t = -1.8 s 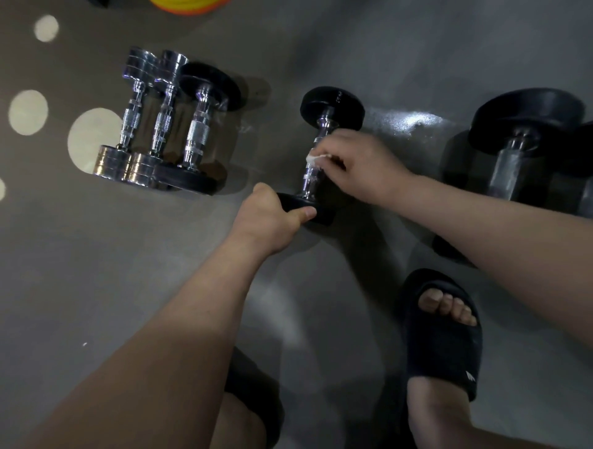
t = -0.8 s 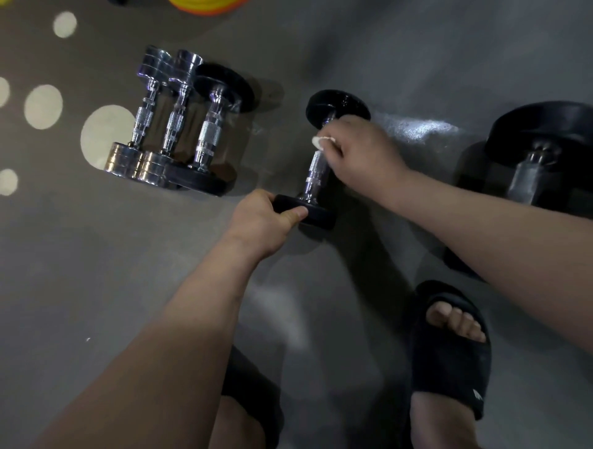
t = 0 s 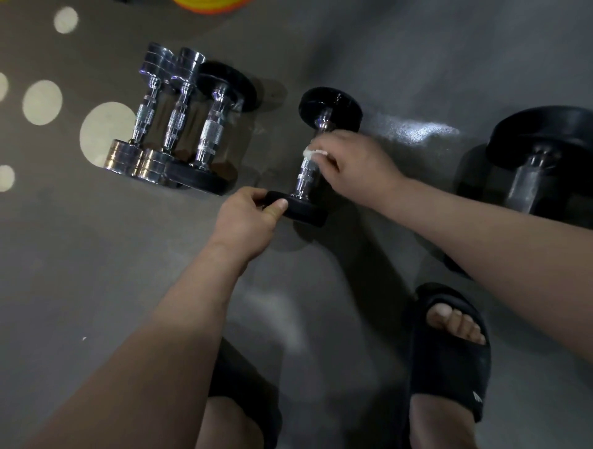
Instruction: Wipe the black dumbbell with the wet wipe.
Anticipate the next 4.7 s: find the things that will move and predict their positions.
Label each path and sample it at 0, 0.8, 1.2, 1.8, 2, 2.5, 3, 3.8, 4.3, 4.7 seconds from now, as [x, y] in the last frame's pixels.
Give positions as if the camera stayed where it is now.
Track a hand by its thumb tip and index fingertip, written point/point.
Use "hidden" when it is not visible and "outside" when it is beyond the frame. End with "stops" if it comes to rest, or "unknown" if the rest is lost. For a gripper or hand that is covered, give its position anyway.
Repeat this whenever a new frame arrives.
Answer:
small black dumbbell with chrome handle: [313, 157] [303, 158] [299, 155] [299, 157] [303, 157] [303, 158] [296, 156] [280, 149] [276, 148] [267, 145]
white wet wipe: [311, 154] [329, 131] [307, 136] [298, 138] [294, 156] [290, 170] [282, 166] [285, 133] [277, 124] [268, 131]
left hand: [283, 199]/[270, 193] [293, 201]/[276, 207] [285, 192]/[279, 202] [292, 202]/[277, 204] [301, 206]/[272, 203] [301, 207]/[273, 205] [286, 199]/[262, 196] [271, 189]/[243, 199] [267, 191]/[244, 170] [242, 184]/[231, 165]
right hand: [314, 153]/[312, 152] [327, 130]/[330, 130] [309, 134]/[307, 133] [296, 133]/[304, 142] [289, 153]/[298, 158] [287, 168]/[292, 171] [280, 166]/[285, 168] [288, 136]/[287, 136] [275, 124]/[283, 129] [270, 133]/[271, 132]

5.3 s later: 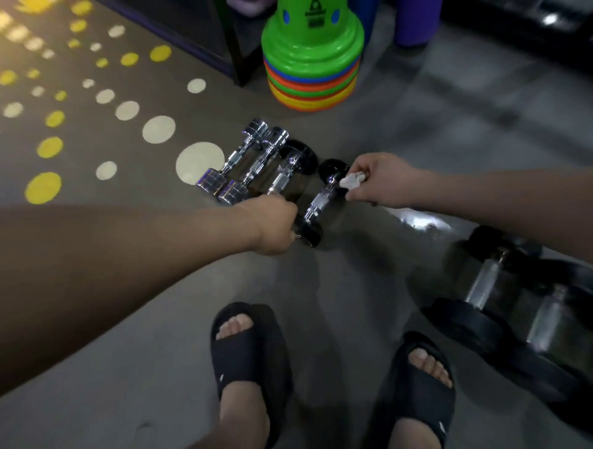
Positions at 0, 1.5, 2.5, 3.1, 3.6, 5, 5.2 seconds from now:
white wet wipe: [352, 181] [321, 193] [322, 196] [310, 215] [311, 212] [322, 192] [321, 206]
left hand: [292, 226]/[282, 220] [312, 236]/[290, 217] [315, 237]/[293, 220] [306, 233]/[286, 219] [301, 228]/[284, 213] [300, 229]/[293, 214] [300, 229]/[294, 214]
right hand: [346, 197]/[349, 185] [323, 192]/[324, 197] [317, 194]/[326, 201] [317, 224]/[310, 220] [315, 221]/[309, 213] [323, 193]/[323, 197] [321, 204]/[323, 211]

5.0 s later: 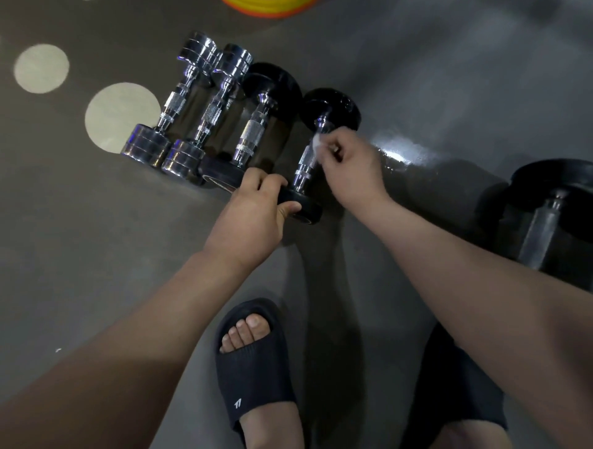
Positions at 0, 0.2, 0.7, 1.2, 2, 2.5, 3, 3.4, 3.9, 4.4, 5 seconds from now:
white wet wipe: [318, 143] [318, 164] [316, 182] [317, 167] [316, 148] [316, 150] [316, 154] [313, 153] [321, 138] [321, 153] [318, 146]
left hand: [295, 204]/[281, 182] [296, 203]/[282, 181] [297, 204]/[282, 181] [320, 172]/[311, 162] [313, 148]/[308, 137] [299, 139]/[296, 140] [302, 149]/[309, 143] [311, 142]/[308, 141] [321, 126]/[311, 137] [320, 145]/[305, 144] [313, 141]/[310, 139]
right hand: [319, 144]/[320, 150] [317, 161]/[322, 171] [314, 183]/[326, 188] [328, 174]/[323, 164] [325, 150]/[324, 148] [325, 139]/[326, 150] [325, 159]/[329, 153] [320, 153]/[326, 153] [323, 144]/[325, 146] [317, 165]/[322, 163] [301, 204]/[306, 198]

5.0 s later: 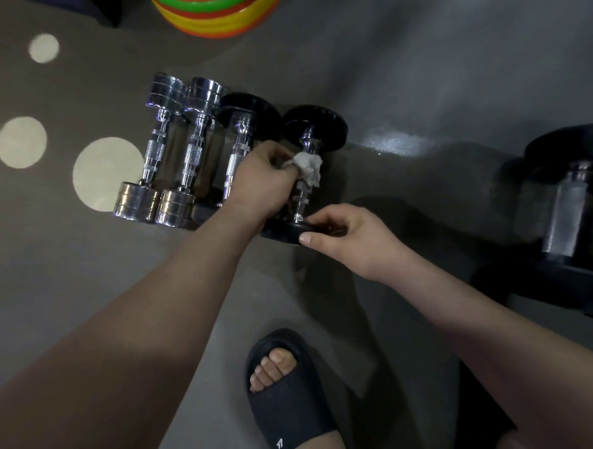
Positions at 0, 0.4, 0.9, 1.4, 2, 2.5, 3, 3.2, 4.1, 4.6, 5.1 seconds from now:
white wet wipe: [307, 168] [302, 165] [302, 161] [305, 148] [296, 192] [301, 202] [301, 185] [294, 194] [307, 147] [294, 166] [289, 182]
left hand: [300, 164]/[297, 163] [296, 152]/[286, 155] [303, 156]/[293, 172] [311, 143]/[301, 149] [300, 192]/[291, 197] [312, 200]/[287, 201] [306, 159]/[293, 177] [307, 198]/[294, 186] [313, 143]/[300, 155] [290, 178]/[290, 178] [286, 183]/[290, 183]
right hand: [301, 235]/[305, 227] [299, 237]/[310, 230] [300, 235]/[310, 231] [302, 233]/[310, 228] [302, 233]/[312, 231] [303, 233]/[328, 231] stops

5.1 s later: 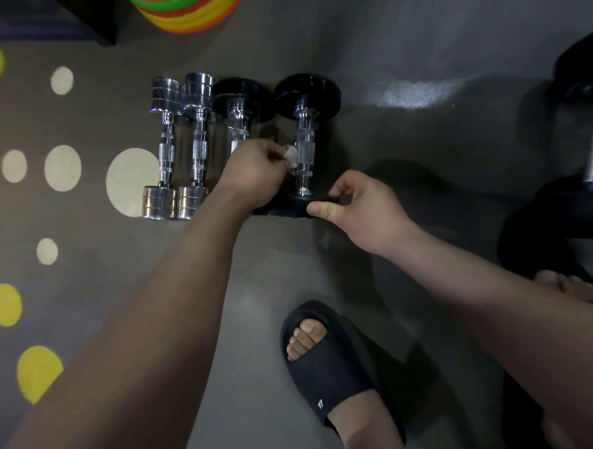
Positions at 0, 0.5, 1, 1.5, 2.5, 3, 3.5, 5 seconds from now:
white wet wipe: [291, 157] [300, 113] [305, 178] [312, 182] [317, 148] [307, 126] [301, 120] [303, 134]
left hand: [288, 160]/[292, 159] [304, 116]/[290, 122] [309, 182]/[292, 184] [298, 181]/[306, 180] [301, 201]/[281, 195] [300, 200]/[282, 195] stops
right hand: [307, 205]/[334, 200] [306, 204]/[334, 200] [308, 203]/[334, 200] [321, 170]/[329, 177] [313, 153]/[308, 150] [299, 118]/[314, 126] [303, 107]/[311, 126] [294, 126]/[319, 137]

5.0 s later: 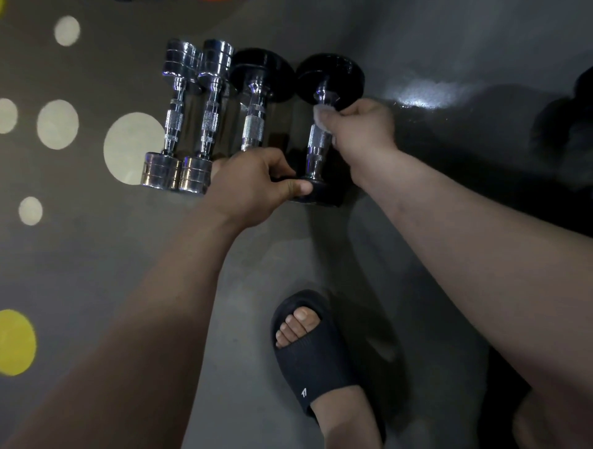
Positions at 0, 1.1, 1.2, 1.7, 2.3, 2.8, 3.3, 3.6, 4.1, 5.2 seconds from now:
white wet wipe: [322, 117] [298, 147] [305, 141] [326, 138] [313, 154] [397, 193] outside hidden outside outside
left hand: [310, 180]/[290, 174] [307, 180]/[283, 174] [307, 179]/[282, 174] [307, 179]/[283, 172] [311, 182]/[284, 176] [337, 195]/[320, 187] outside unknown
right hand: [315, 107]/[339, 122] [298, 145]/[314, 148] [305, 139]/[318, 143] [322, 138]/[327, 141] [309, 154]/[322, 159] [409, 183]/[414, 173] unknown

